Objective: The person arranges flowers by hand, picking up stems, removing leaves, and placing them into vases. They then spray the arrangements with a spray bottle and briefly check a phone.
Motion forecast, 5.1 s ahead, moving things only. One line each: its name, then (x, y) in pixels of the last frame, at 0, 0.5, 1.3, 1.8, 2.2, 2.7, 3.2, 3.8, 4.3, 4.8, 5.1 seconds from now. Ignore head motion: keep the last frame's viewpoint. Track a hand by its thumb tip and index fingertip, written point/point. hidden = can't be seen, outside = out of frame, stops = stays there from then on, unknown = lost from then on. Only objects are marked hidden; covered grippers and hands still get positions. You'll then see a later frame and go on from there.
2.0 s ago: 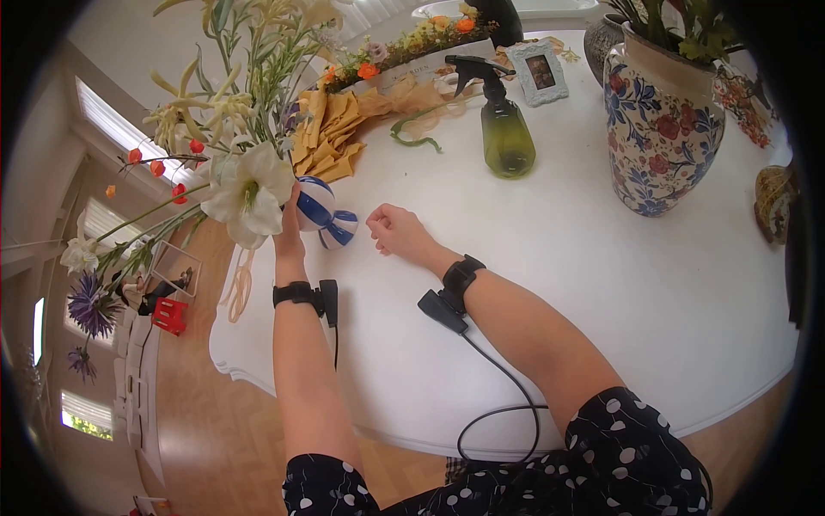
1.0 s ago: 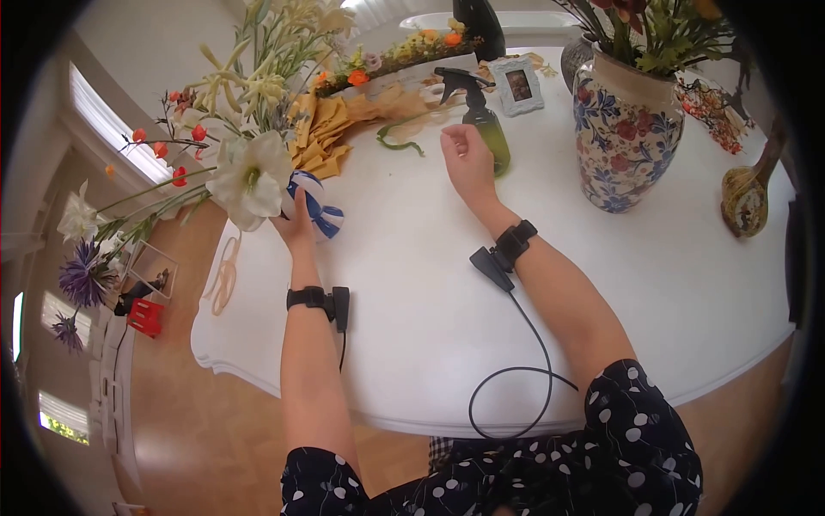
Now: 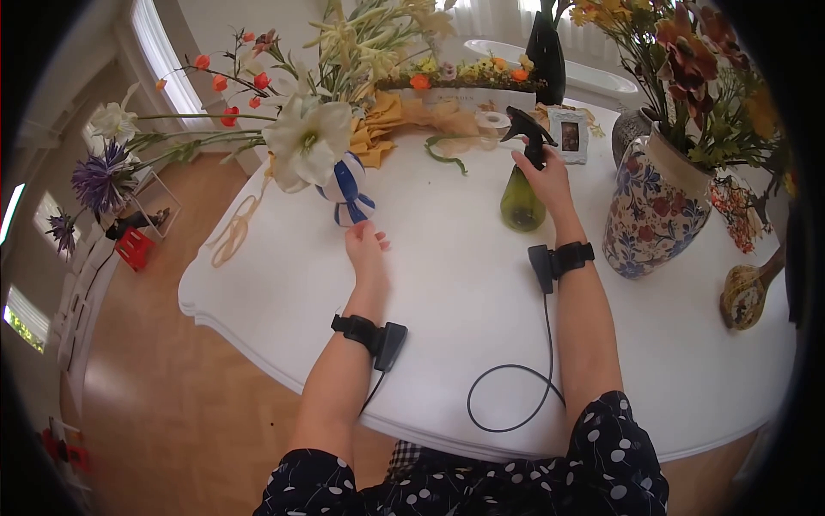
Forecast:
green spray bottle with black trigger: (525, 181) (460, 191) (445, 192) (431, 202) (440, 186) (463, 181) (454, 191) (459, 191) (488, 174) (391, 219) (393, 223)
left hand: (369, 222)/(366, 222) (429, 220)/(433, 210) (410, 230)/(452, 216) (388, 227)/(440, 215) (374, 234)/(444, 220) (425, 230)/(458, 224) (414, 246)/(459, 231) (422, 241)/(463, 229) (433, 237)/(462, 222) (420, 220)/(448, 225) (441, 241)/(455, 234)
right hand: (516, 154)/(527, 147) (448, 164)/(452, 149) (428, 163)/(441, 158) (388, 195)/(403, 121) (406, 155)/(422, 104) (440, 137)/(448, 104) (409, 176)/(422, 106) (412, 159)/(433, 116) (468, 120)/(480, 96) (384, 219)/(367, 170) (383, 233)/(372, 192)

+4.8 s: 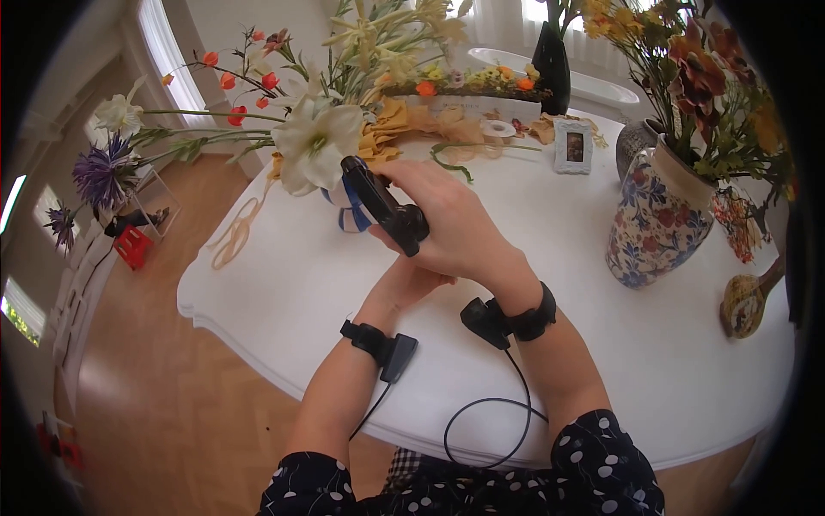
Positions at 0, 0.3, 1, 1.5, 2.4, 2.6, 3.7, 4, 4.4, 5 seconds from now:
green spray bottle with black trigger: (402, 226) (403, 230) (428, 216) (413, 221) (148, 222) (203, 210) (396, 192) (431, 202) (469, 190) (474, 199)
left hand: (428, 227)/(456, 233) (449, 249)/(463, 243) (433, 220)/(461, 223) (432, 222)/(442, 199) (396, 203)/(407, 178) (394, 215)/(403, 194) (389, 216)/(426, 205) (393, 211)/(440, 205) (408, 218)/(457, 221) (440, 235)/(478, 237)
right hand: (396, 226)/(382, 175) (394, 239)/(384, 198) (395, 210)/(401, 172) (370, 224)/(375, 164) (144, 235)/(133, 201) (156, 215)/(157, 170) (327, 160)/(342, 129) (384, 167)/(397, 134) (440, 141)/(451, 116) (444, 161)/(471, 110)

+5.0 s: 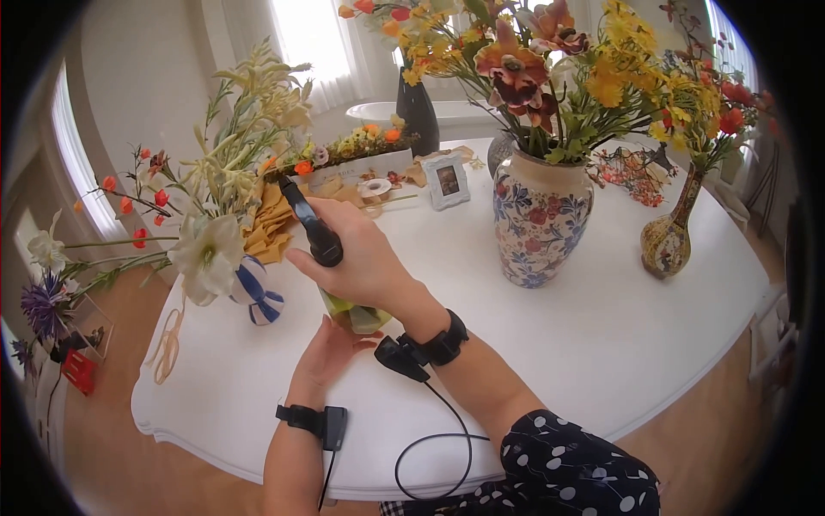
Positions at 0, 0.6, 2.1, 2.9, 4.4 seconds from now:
green spray bottle with black trigger: (339, 273) (474, 208) (562, 204) (558, 212) (692, 235)
right hand: (294, 255)/(307, 202) (463, 150)/(488, 122) (599, 156)/(611, 127) (572, 162)/(593, 130) (688, 192)/(697, 173)

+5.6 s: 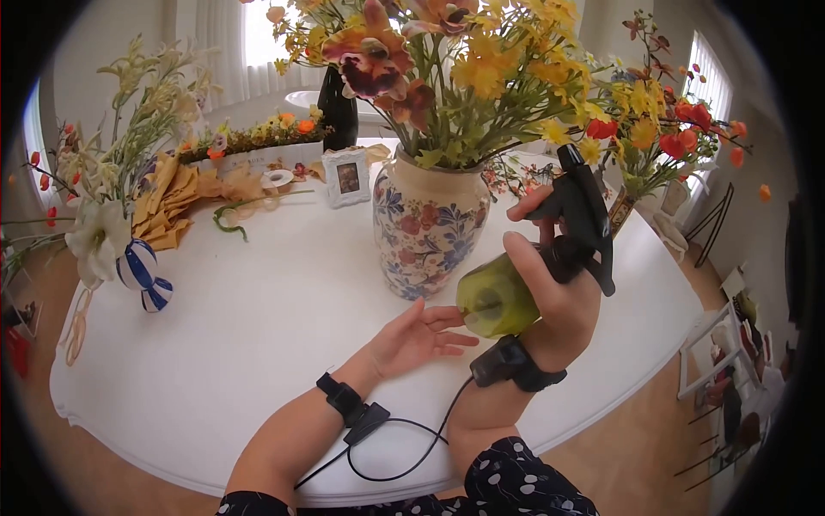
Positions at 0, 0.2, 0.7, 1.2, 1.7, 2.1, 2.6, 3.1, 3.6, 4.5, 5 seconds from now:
green spray bottle with black trigger: (526, 273) (544, 279) (562, 283) (570, 285) (562, 281) (556, 277) (551, 278) (556, 279) stops
floral ceramic vase with yellow bouquet: (429, 226) (429, 226) (442, 232) (427, 225) (404, 209) stops
branch with red-orange lantern flowers: (668, 126) (668, 126) (675, 127) (673, 122) (634, 93) (593, 73) (616, 82) (616, 82) (621, 88) (623, 87) outside
left hand: (415, 295)/(465, 314) (432, 283)/(441, 285) (456, 205)/(426, 161) (436, 188)/(415, 152) (398, 164)/(381, 141) (387, 160)/(371, 133) (414, 167)/(402, 135) (458, 158)/(448, 126) (451, 155)/(452, 118) (464, 146)/(452, 128) (442, 124)/(432, 123)
right hand: (509, 238)/(529, 202) (526, 242)/(548, 200) (548, 239)/(572, 198) (547, 241)/(570, 204) (536, 237)/(560, 202) (535, 230)/(557, 198) (528, 233)/(551, 194) (531, 234)/(554, 192) (527, 236)/(550, 195) (527, 240)/(549, 201) (529, 243)/(554, 202)

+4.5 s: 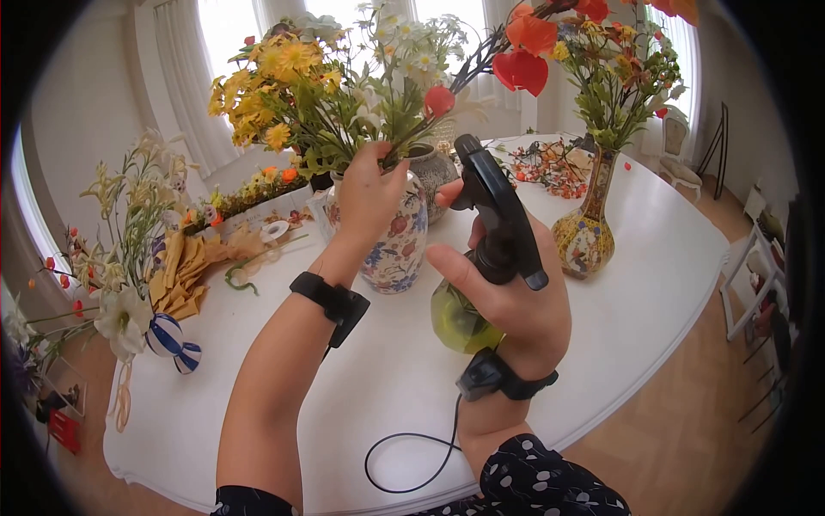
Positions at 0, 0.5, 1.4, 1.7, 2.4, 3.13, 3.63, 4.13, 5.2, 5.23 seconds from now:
green spray bottle with black trigger: (481, 286) (485, 287) (485, 289) (484, 288) (468, 266) (416, 266) (368, 286) (363, 288) (421, 248) (421, 248)
branch with red-orange lantern flowers: (503, 45) (314, 43) (276, 61) (205, 79) (262, 85) stops
left hand: (403, 163)/(389, 149) (378, 149)/(370, 151) (373, 161)/(366, 161) (363, 160)/(360, 160) (364, 225)/(353, 213) (345, 298)/(350, 296) (352, 303)/(361, 300) stops
right hand: (432, 251)/(456, 202) (437, 254)/(463, 202) (435, 254)/(463, 205) (437, 261)/(455, 199) (427, 219)/(451, 178) (381, 222)/(400, 186) (321, 250)/(341, 198) (323, 250)/(338, 206) (411, 182)/(435, 148) (410, 182)/(435, 147)

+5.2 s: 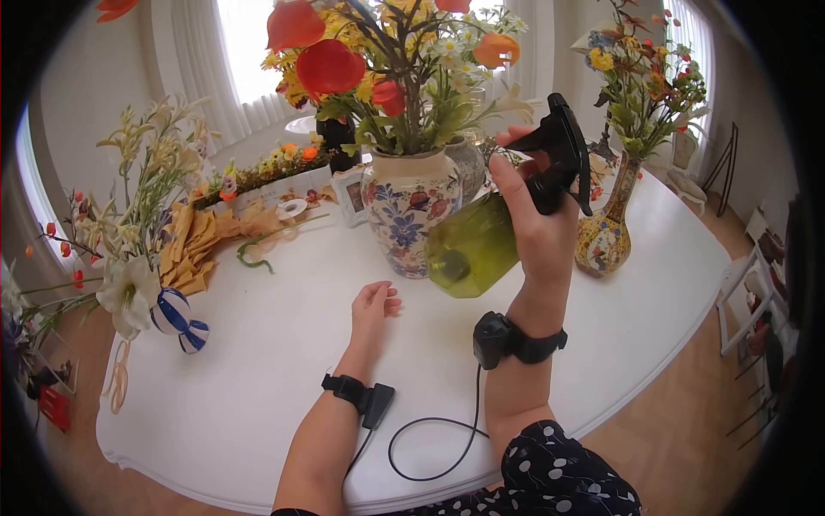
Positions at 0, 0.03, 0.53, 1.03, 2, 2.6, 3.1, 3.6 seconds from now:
right hand: (494, 161)/(517, 133) (494, 161)/(516, 132) (500, 159)/(523, 126) (495, 165)/(513, 138) (489, 170)/(513, 125) (486, 177)/(506, 142) (496, 170)/(520, 123) (499, 173)/(523, 126)

